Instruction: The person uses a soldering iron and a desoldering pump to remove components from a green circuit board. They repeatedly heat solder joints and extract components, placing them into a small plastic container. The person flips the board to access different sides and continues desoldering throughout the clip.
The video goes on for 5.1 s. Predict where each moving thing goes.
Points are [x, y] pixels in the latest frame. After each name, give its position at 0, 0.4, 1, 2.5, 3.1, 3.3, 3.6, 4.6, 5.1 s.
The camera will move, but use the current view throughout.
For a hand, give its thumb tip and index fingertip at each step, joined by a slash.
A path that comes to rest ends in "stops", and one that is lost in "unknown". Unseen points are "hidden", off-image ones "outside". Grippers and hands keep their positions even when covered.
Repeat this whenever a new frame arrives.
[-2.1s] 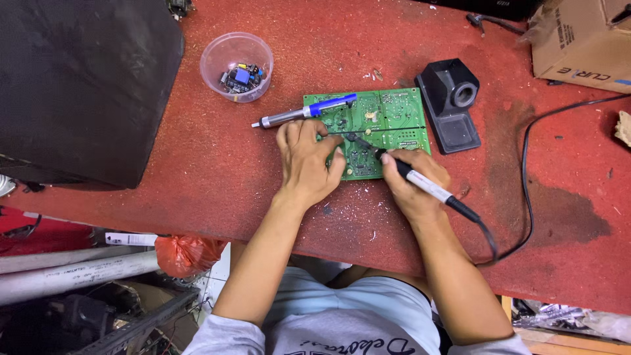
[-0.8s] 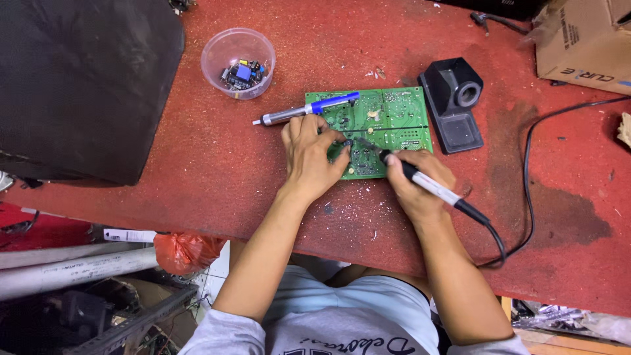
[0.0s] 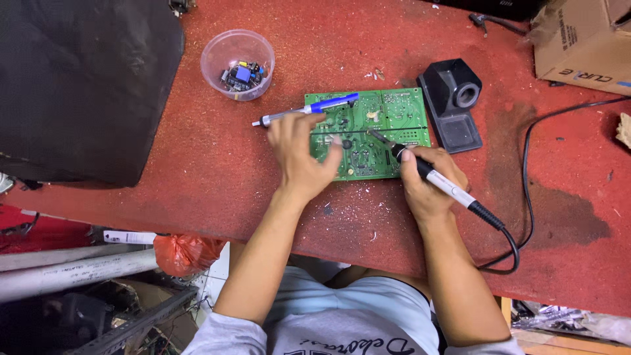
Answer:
soldering iron: [427, 172] [423, 170] [412, 173] [412, 168] [465, 171] [467, 169] [467, 167] [465, 167] [420, 170]
left hand: [335, 141]/[327, 121] [307, 133]/[322, 141] [339, 150]/[338, 152] [342, 151]/[335, 152] [301, 120]/[294, 143] [307, 123]/[285, 116] [297, 117]/[306, 126] [287, 121]/[308, 125] [324, 133]/[317, 137]
right hand: [406, 149]/[411, 152] [404, 148]/[406, 152] [389, 155]/[394, 155] [389, 151]/[394, 149] [451, 145]/[451, 147] [455, 142]/[453, 146] [455, 142]/[453, 146] [450, 142]/[447, 144] [395, 153]/[401, 153]

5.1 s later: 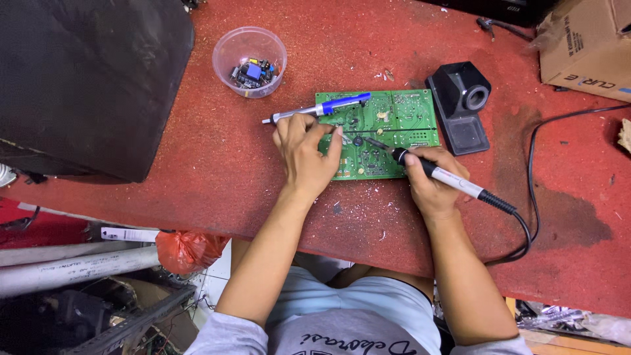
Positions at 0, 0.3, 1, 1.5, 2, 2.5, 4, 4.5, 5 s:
soldering iron: [433, 171] [436, 168] [430, 169] [427, 169] [432, 167] [426, 173] [455, 169] [448, 167] [448, 167]
blue and silver desoldering pump: [317, 109] [317, 109] [317, 109] [317, 109] [317, 109] [317, 109] [317, 109] [315, 110] [290, 122]
left hand: [339, 132]/[331, 136] [361, 144]/[347, 141] [356, 149]/[351, 142] [355, 148]/[350, 144] [355, 149]/[351, 143] [352, 146]/[348, 139] [330, 193]/[318, 168] [300, 125]/[296, 113] [301, 142]/[286, 131]
right hand: [408, 153]/[414, 154] [413, 149]/[418, 150] [405, 151]/[411, 150] [402, 149]/[408, 148] [408, 148]/[414, 146] [402, 156]/[407, 156] [438, 149]/[444, 142] [435, 147]/[439, 140] [435, 147]/[439, 141]

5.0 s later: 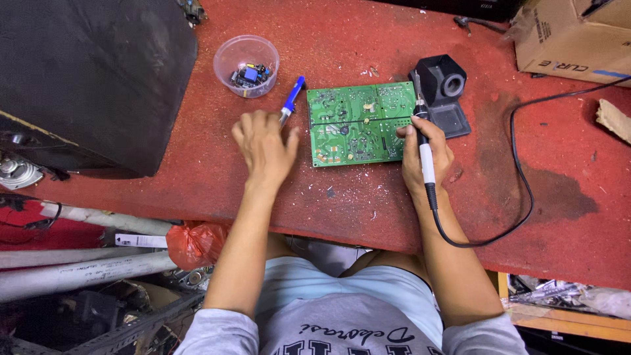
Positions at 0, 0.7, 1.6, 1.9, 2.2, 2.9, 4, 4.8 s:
soldering iron: [424, 143] [394, 139] [405, 85] [406, 77] [406, 80] [406, 84] stops
green circuit board: [363, 124] [367, 123] [358, 90] stops
small black electronic component: [344, 130] hidden [327, 120] [333, 96] [332, 91] [334, 93] [335, 92] [338, 97]
left hand: [294, 133]/[280, 123] [344, 134]/[336, 128] [326, 128]/[319, 121] [334, 104]/[327, 99] [333, 100]/[325, 97] [333, 102]/[328, 95] [334, 103]/[328, 95] [339, 104]/[332, 98]
right hand: [412, 126]/[413, 119] [364, 165]/[379, 120] [368, 87]/[384, 66] [366, 81]/[383, 58] [366, 84]/[384, 62] [366, 87]/[384, 65] stops

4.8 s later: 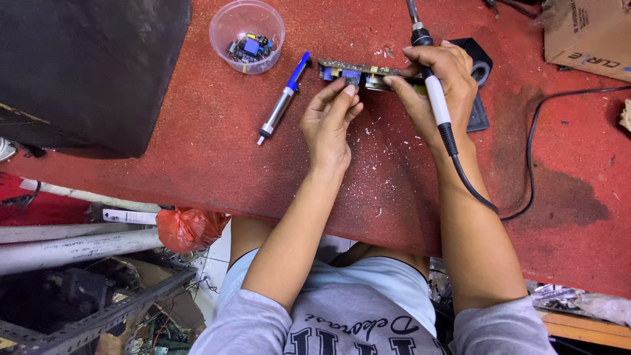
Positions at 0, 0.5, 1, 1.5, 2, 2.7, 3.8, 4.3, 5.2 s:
soldering iron: [431, 77] [403, 146] [399, 144] [408, 156] [374, 173] [369, 175] [383, 155] [421, 91] [422, 77]
green circuit board: [372, 76] [379, 107] [376, 110] [376, 110] [376, 110] [376, 110] [376, 111] [370, 78] [369, 66]
small black electronic component: [351, 83] [322, 131] [354, 150] hidden hidden hidden [320, 145] [336, 109] [346, 69]
left hand: [351, 91]/[343, 82] [321, 137]/[314, 132] [349, 150]/[351, 147] [343, 140]/[344, 134] [339, 137]/[342, 132] [340, 138]/[344, 136] [316, 150]/[311, 138] [330, 120]/[327, 108] [343, 80]/[338, 71]
right hand: [385, 77]/[409, 53] [369, 147]/[379, 124] [359, 149]/[379, 120] [393, 149]/[399, 117] [361, 171]/[360, 154] [359, 171]/[357, 155] [370, 154]/[371, 137] [387, 83]/[404, 61] [389, 60]/[408, 44]

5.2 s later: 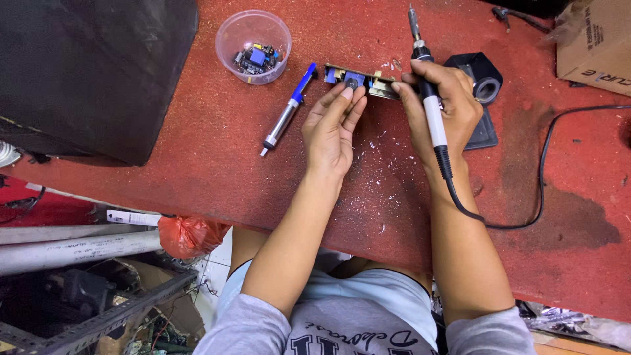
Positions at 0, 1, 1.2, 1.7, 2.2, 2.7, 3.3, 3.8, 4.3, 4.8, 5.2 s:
soldering iron: [430, 97] [429, 98] [429, 98] [430, 99] [429, 99] [429, 99] [429, 98] [427, 100] [396, 167] [404, 201] [392, 215]
green circuit board: [376, 83] [376, 84] [376, 84] [376, 84] [375, 84] [376, 84] [376, 83] [375, 84] [381, 120] [378, 126] [378, 126]
small black electronic component: [352, 84] [352, 85] [351, 85] [349, 86] [351, 86] [350, 85] [349, 83] [351, 92] [354, 169] [362, 193] [353, 200]
left hand: [349, 95]/[344, 86] [348, 97]/[343, 87] [347, 97]/[343, 88] [346, 97]/[341, 89] [347, 96]/[343, 89] [346, 96]/[342, 88] [345, 94]/[341, 86] [348, 102]/[344, 92] [351, 177]/[350, 163] [355, 196]/[358, 190] [351, 207]/[350, 204]
right hand: [396, 79]/[416, 64] [396, 81]/[416, 66] [397, 83]/[416, 66] [396, 82]/[416, 67] [396, 82]/[415, 67] [397, 82]/[416, 67] [397, 82]/[416, 66] [394, 84]/[412, 68] [372, 163]/[380, 143] [371, 192]/[383, 173] [359, 206]/[372, 187]

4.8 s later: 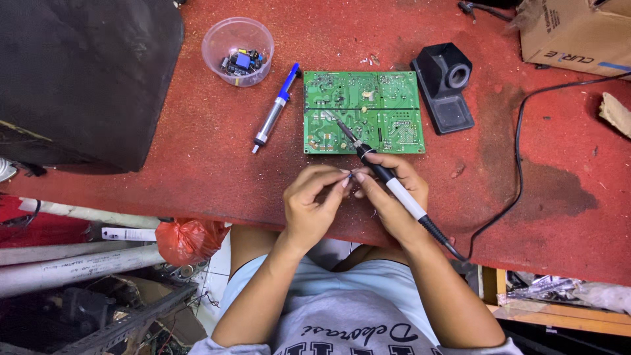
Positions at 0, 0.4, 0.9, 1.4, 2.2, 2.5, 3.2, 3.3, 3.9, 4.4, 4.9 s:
soldering iron: [390, 180] [380, 193] [370, 200] [381, 188] [401, 134] [415, 88] [413, 80] stops
green circuit board: [363, 112] [363, 112] [363, 112] [363, 112] [363, 100] [359, 80] [360, 71] stops
small black electronic component: [351, 176] [343, 182] [338, 184] [342, 180] [321, 153] [335, 101] [336, 79] stops
left hand: [345, 179]/[346, 172] [341, 187]/[340, 184] [333, 188]/[335, 183] [337, 189]/[336, 174] [318, 159]/[315, 153] [332, 109]/[328, 102] [334, 85]/[331, 80] stops
right hand: [360, 174]/[369, 156] [349, 188]/[360, 169] [341, 189]/[349, 176] [349, 183]/[360, 163] [377, 128]/[381, 115] [382, 79]/[401, 59] [381, 69]/[400, 52] [382, 69]/[399, 51] [381, 70]/[398, 51] stops

